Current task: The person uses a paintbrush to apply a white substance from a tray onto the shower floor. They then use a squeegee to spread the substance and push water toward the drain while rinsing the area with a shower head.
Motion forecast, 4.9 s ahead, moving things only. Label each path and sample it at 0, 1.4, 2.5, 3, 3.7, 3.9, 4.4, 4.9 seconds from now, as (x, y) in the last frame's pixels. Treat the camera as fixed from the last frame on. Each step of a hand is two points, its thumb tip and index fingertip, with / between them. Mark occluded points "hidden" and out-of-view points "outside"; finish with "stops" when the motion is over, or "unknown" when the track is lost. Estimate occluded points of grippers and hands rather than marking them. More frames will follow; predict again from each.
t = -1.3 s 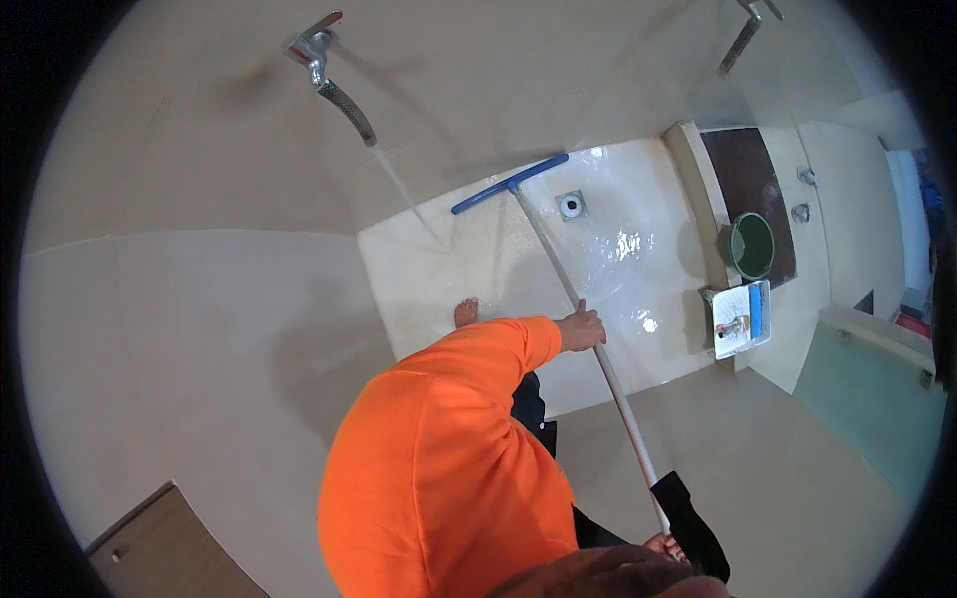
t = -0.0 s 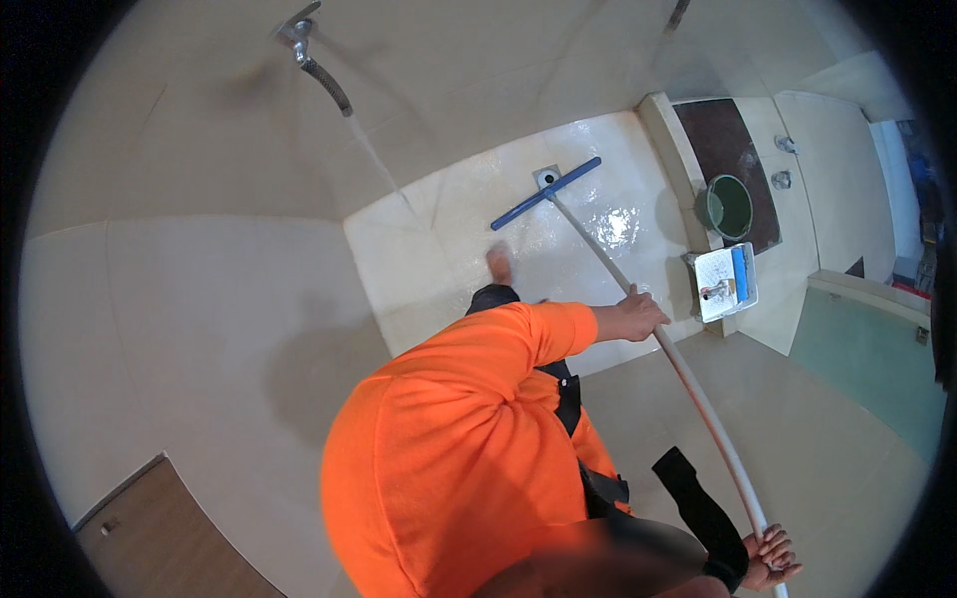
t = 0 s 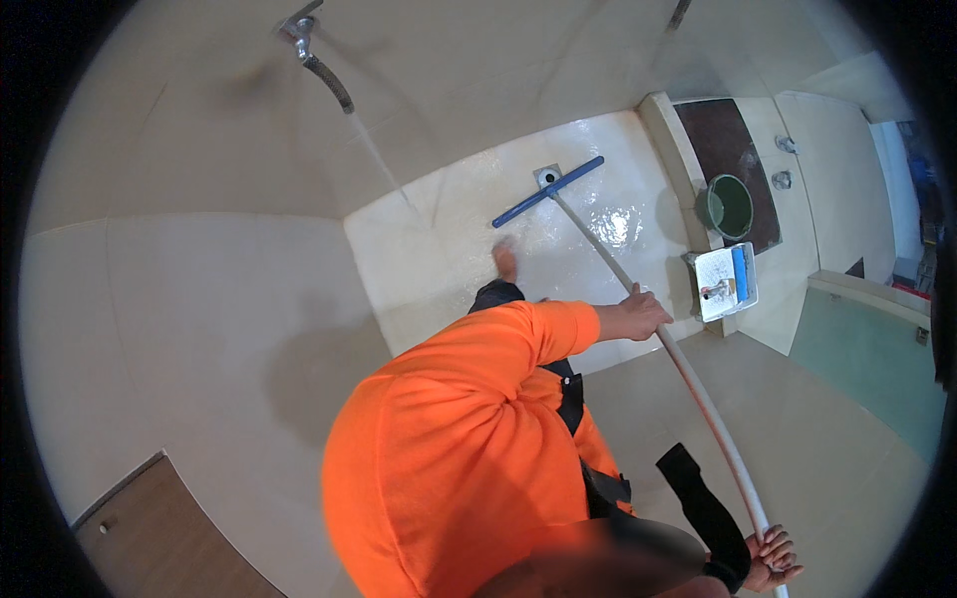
long-handled blue floor squeegee: (625, 283) (657, 219) (720, 172) (755, 189) (740, 154) (744, 149) (666, 137) (504, 170)
left hand: (647, 323)/(664, 322) (484, 226)/(488, 219) (486, 247)/(482, 249) (482, 317)/(479, 325) (467, 338)/(461, 341) (464, 313)/(460, 315) (604, 205)/(586, 153) (507, 206)/(514, 184)
right hand: (800, 565)/(776, 565) (920, 436)/(889, 449) unknown

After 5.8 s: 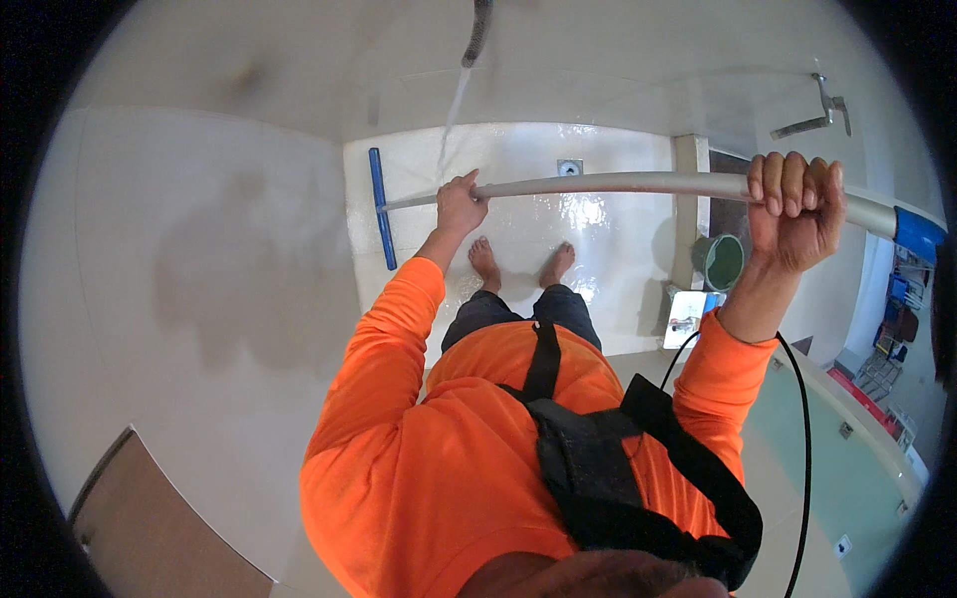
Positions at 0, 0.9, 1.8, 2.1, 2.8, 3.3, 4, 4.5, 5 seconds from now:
long-handled blue floor squeegee: (583, 182) (729, 256) (577, 237) (603, 215) (709, 254) (561, 302) (693, 237) (592, 243) (656, 224)
left hand: (485, 193)/(479, 173) (664, 231)/(664, 217) (480, 245)/(470, 234) (510, 218)/(500, 206) (671, 243)/(675, 223) (492, 307)/(482, 290) (664, 226)/(667, 200) (516, 234)/(512, 217) (575, 209)/(581, 189)
right hand: (838, 177)/(814, 209) (899, 340)/(884, 359) (760, 199)/(752, 225) (800, 189)/(794, 219) (911, 360)/(900, 375) (772, 255)/(762, 281) unknown

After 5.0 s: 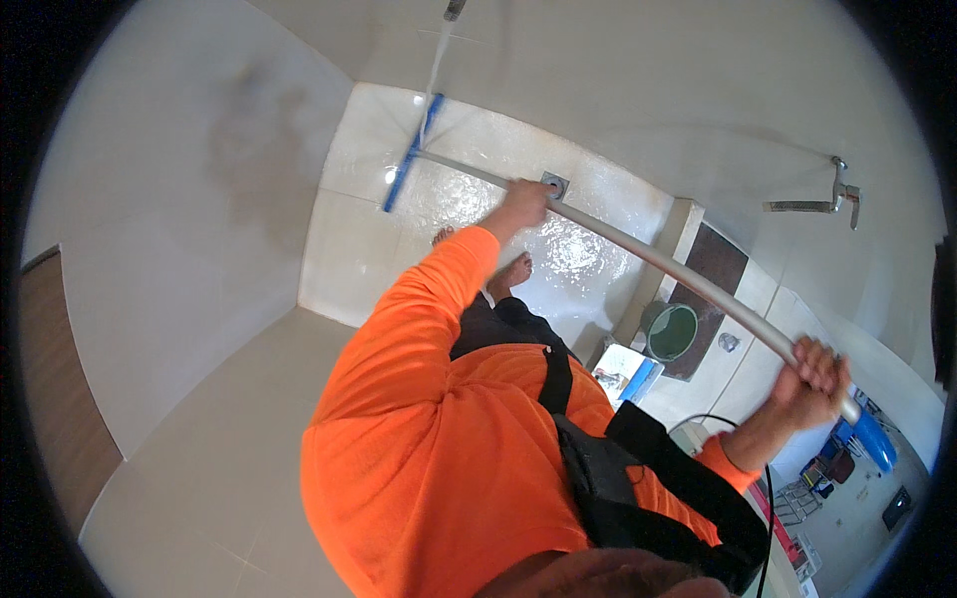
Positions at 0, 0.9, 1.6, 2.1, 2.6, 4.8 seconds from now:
long-handled blue floor squeegee: (613, 236) (496, 209) (528, 252) (629, 388) (529, 277) (593, 390)
left hand: (538, 206)/(553, 188) (437, 185)/(452, 175) (498, 236)/(514, 225) (609, 367)/(622, 364) (463, 220)/(485, 214) (578, 398)/(605, 377)
right hand: (845, 364)/(825, 394) (731, 343)/(705, 370) (770, 439)/(740, 465) outside (734, 478)/(708, 491) outside

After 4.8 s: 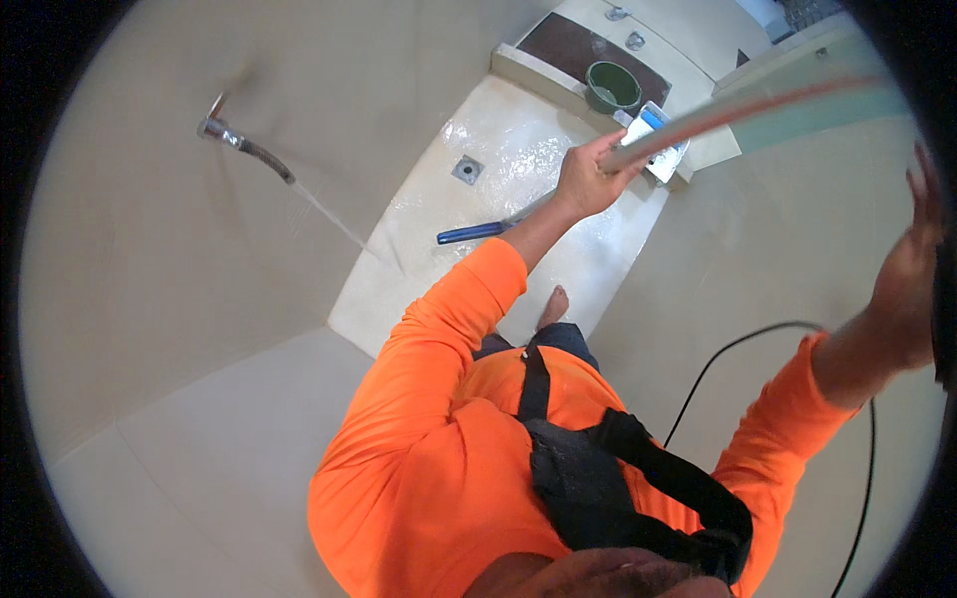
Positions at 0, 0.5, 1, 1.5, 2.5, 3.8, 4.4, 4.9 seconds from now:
long-handled blue floor squeegee: (636, 149) (676, 154) (591, 144) (561, 164) (574, 80) (528, 122) (505, 95) (450, 105)
left hand: (639, 162)/(626, 138) (699, 183)/(694, 189) (644, 186)/(650, 210) (595, 68)/(611, 95) outside/(578, 14) (520, 13)/(552, 35) outside/(505, 8) (369, 14)/(410, 24)

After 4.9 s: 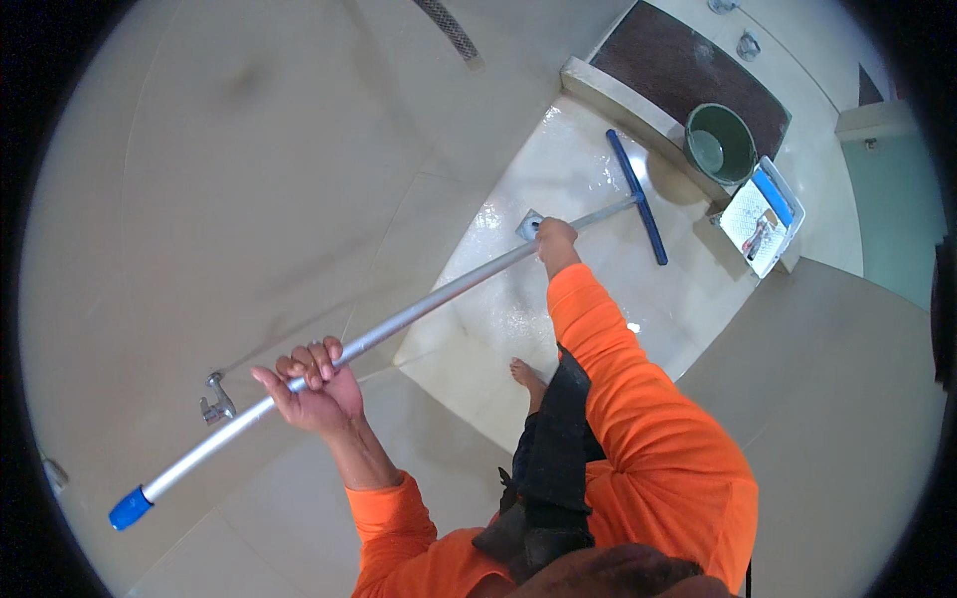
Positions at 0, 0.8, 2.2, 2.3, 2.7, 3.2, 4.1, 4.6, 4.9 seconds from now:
long-handled blue floor squeegee: (441, 296) (465, 396) (480, 451) (473, 435) (407, 351) (320, 303) (367, 325) (315, 315) (331, 389)
left hand: (254, 378)/(299, 382) (368, 494)/(395, 499) (338, 530)/(369, 536) (329, 498)/(362, 510) (241, 395)/(277, 419) (127, 382)/(161, 399) (156, 396)/(199, 417) (115, 434)/(155, 444) (157, 567)/(192, 562)
right hand: (547, 229)/(549, 234) (526, 271)/(546, 260) (579, 342)/(586, 344) (592, 339)/(598, 343) (563, 298)/(559, 302) (471, 246)/(475, 246) (528, 279)/(524, 276) (465, 245)/(465, 246) (481, 275)/(480, 279)

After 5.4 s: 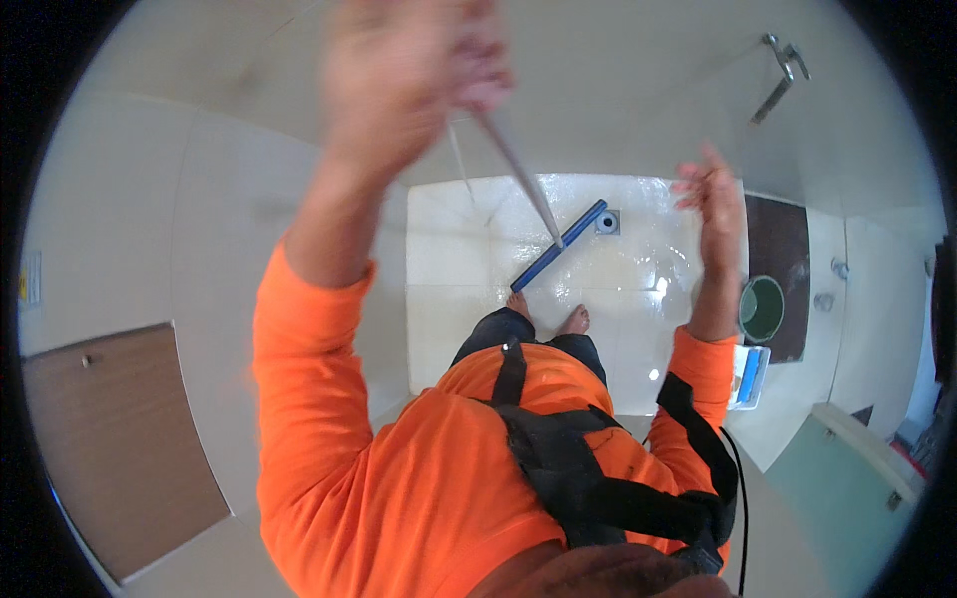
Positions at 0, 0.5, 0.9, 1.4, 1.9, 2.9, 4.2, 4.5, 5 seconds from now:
long-handled blue floor squeegee: (501, 147) (501, 221) (567, 269) (601, 290) (684, 364) (653, 408) (731, 435) (779, 374) (792, 240)
left hand: outside/(460, 26) (658, 257)/(636, 225) (573, 276)/(563, 269) (586, 287)/(583, 286) (679, 365)/(673, 357) (646, 405)/(647, 399) (711, 453)/(700, 439) (746, 406)/(731, 403) (781, 279)/(781, 274)

